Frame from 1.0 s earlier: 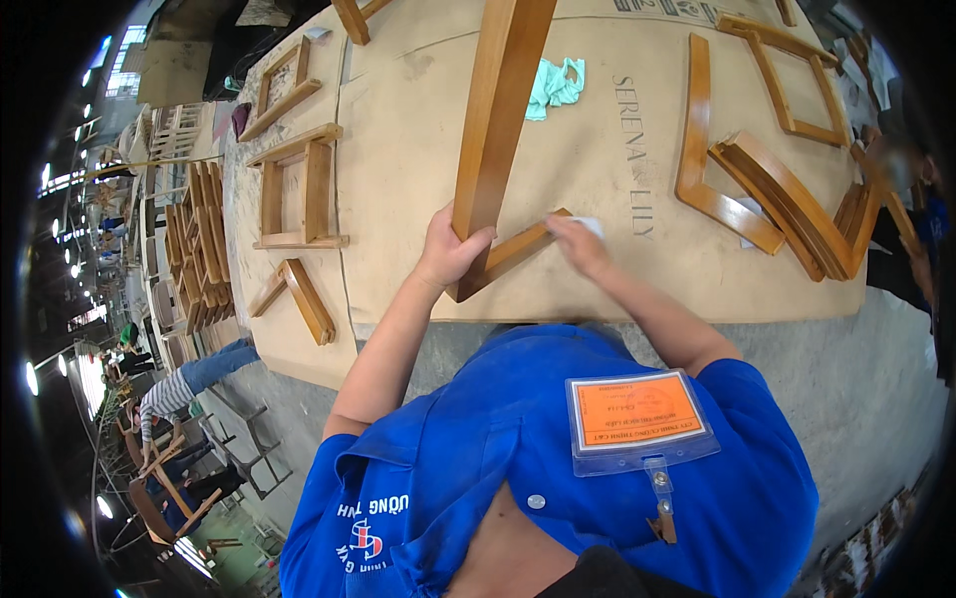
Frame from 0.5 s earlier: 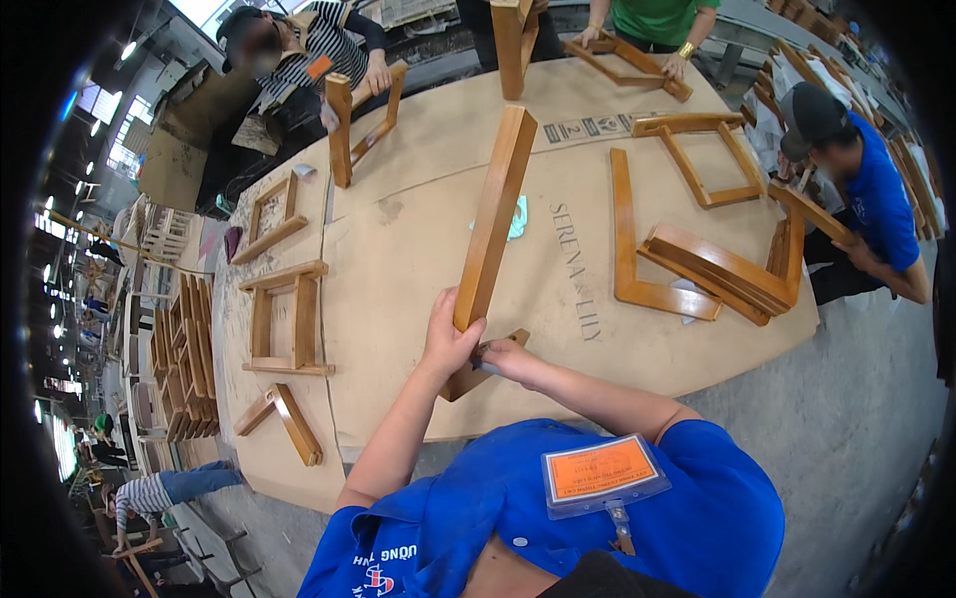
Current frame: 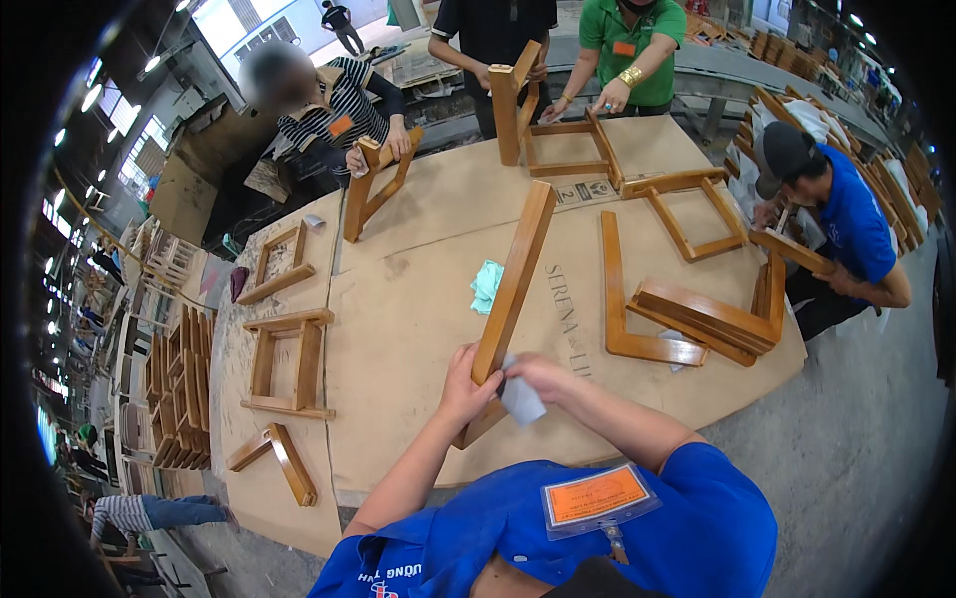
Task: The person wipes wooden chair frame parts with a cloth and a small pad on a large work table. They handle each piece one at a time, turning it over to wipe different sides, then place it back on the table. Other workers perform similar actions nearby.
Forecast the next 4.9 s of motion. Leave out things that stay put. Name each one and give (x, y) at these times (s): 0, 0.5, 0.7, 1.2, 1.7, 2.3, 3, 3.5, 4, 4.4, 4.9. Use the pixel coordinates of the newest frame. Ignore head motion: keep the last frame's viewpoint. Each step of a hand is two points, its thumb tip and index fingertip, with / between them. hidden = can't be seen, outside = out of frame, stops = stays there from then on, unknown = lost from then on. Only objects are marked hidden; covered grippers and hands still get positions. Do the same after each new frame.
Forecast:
L-shaped wooden chair part: (500, 329) (503, 324) (500, 325) (523, 326) (488, 371) (445, 403) (447, 401) (408, 404) (435, 329) (449, 300) (488, 292)
small grey-white pad: (521, 398) (549, 299) (533, 351) (582, 217) (590, 252) (512, 384) (552, 381) (551, 347) (525, 336) (515, 340) (516, 230)
left hand: (497, 375)/(485, 339) (499, 370)/(487, 336) (498, 372)/(487, 339) (521, 375)/(510, 334) (469, 416)/(466, 384) (434, 420)/(428, 403) (435, 421)/(430, 404) (428, 420)/(439, 397) (511, 367)/(493, 361) (469, 338)/(459, 305) (505, 337)/(481, 283)
right hand: (504, 371)/(493, 372) (546, 278)/(533, 275) (535, 305)/(525, 302) (591, 227)/(576, 197) (589, 267)/(577, 240) (501, 398)/(480, 375) (531, 379)/(522, 366) (552, 353)/(541, 341) (527, 336)/(515, 312) (518, 332)/(503, 308) (508, 279)/(468, 263)

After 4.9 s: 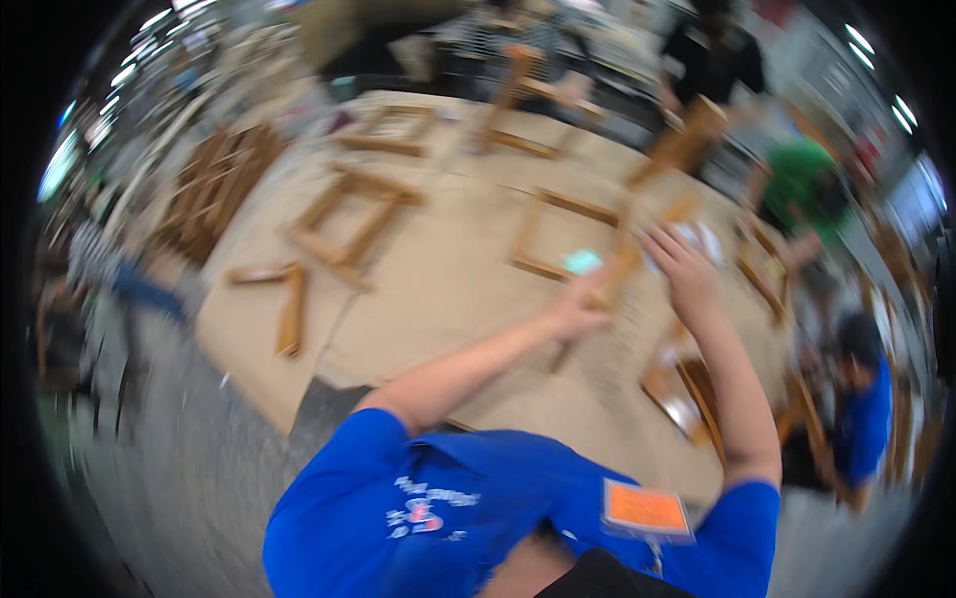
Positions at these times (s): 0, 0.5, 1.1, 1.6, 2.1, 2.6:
L-shaped wooden chair part: (615, 272) (601, 286) (544, 283) (450, 322) (423, 335) (423, 331)
small grey-white pad: (690, 244) (674, 258) (628, 295) (517, 347) (533, 344) (559, 347)
left hand: (605, 317)/(614, 261) (592, 329)/(602, 265) (537, 325)/(535, 266) (457, 292)/(450, 277) (420, 305)/(419, 295) (413, 303)/(414, 296)
right hand: (657, 275)/(639, 240) (656, 265)/(631, 238) (625, 292)/(622, 265) (511, 361)/(505, 331) (520, 346)/(518, 327) (538, 337)/(533, 325)

